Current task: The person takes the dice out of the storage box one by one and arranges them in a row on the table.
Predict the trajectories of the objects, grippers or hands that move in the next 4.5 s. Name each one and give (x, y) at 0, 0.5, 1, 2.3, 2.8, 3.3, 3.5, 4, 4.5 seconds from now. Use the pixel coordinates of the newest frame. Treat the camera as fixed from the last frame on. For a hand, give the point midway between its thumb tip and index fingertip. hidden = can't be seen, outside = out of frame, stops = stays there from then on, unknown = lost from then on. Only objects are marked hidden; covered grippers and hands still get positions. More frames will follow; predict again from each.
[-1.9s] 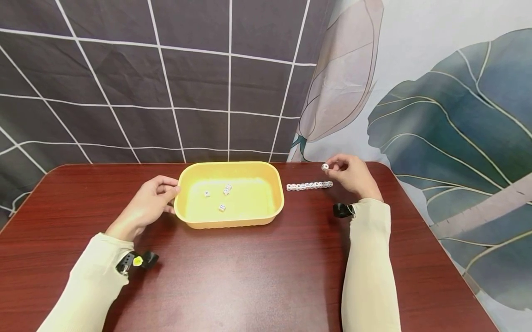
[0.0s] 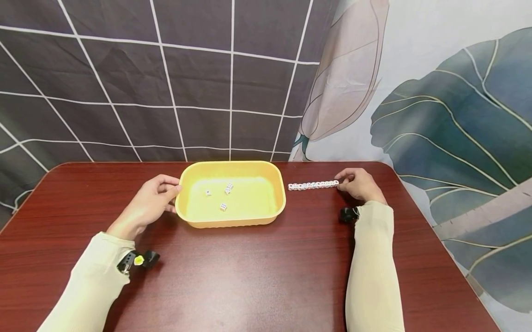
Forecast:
right hand: (342, 183) (339, 175) (324, 168) (285, 172) (273, 178) (257, 187) (251, 191) (241, 198) (230, 206)

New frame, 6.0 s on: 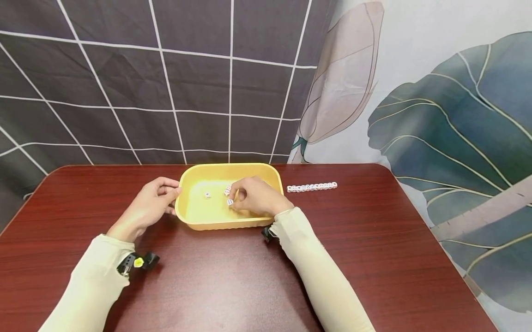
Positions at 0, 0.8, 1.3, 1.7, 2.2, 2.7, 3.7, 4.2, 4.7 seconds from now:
small white die: (230, 202) (246, 191) (252, 185) (260, 180) (274, 175) (287, 171) (318, 167) (329, 169) (338, 174)
right hand: (234, 206) (250, 194) (257, 189) (265, 184) (278, 178) (292, 175) (323, 170) (335, 172) (343, 176)

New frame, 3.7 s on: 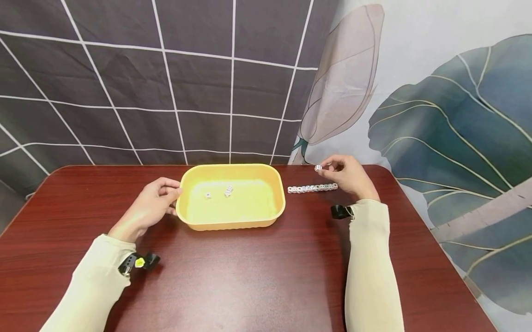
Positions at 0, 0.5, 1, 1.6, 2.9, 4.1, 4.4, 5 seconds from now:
small white die: (318, 168) (330, 170) (338, 175) (341, 183) stops
right hand: (323, 171) (336, 173) (344, 177) (347, 186) (343, 177) (302, 170) (292, 172) (273, 179)

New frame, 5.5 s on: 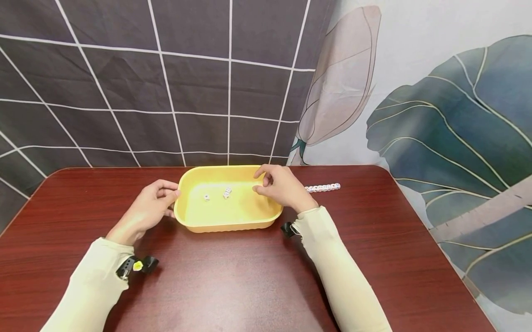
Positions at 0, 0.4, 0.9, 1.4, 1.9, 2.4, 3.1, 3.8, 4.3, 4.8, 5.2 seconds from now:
small white die: (229, 190) (229, 190) (229, 190) (228, 192) (237, 196) (241, 199) (239, 198) (246, 192) (254, 187) (264, 182) (273, 178)
right hand: (257, 185) (246, 189) (238, 195) (230, 200) (240, 201) (246, 203) (244, 202) (251, 195) (258, 190) (269, 187) (278, 182)

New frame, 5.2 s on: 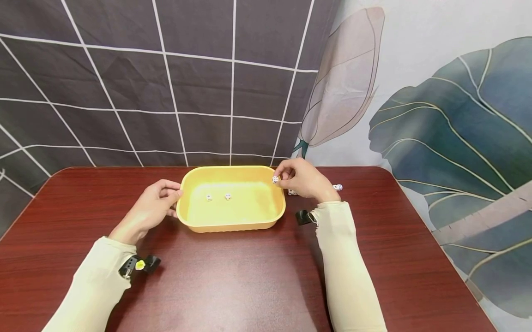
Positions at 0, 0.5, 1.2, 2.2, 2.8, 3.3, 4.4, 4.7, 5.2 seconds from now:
small white die: (275, 179) (285, 177) (297, 174) (322, 171) (335, 173) (343, 178) (344, 187) stops
right hand: (280, 183) (291, 180) (302, 178) (328, 175) (341, 177) (349, 181) (348, 188) (349, 186) (345, 178)

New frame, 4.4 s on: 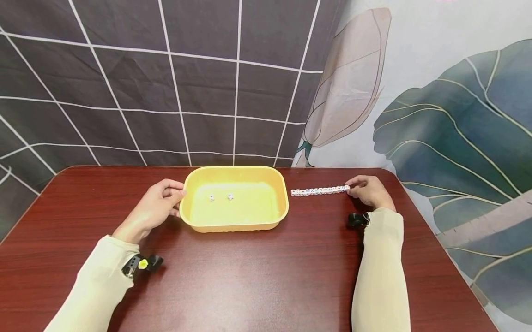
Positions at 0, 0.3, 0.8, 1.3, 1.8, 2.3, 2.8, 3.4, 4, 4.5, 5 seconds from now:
right hand: (352, 189) (353, 188) (348, 179) (336, 175) (324, 172) (310, 170) (295, 171) (277, 176) (259, 184) (241, 190) (233, 195)

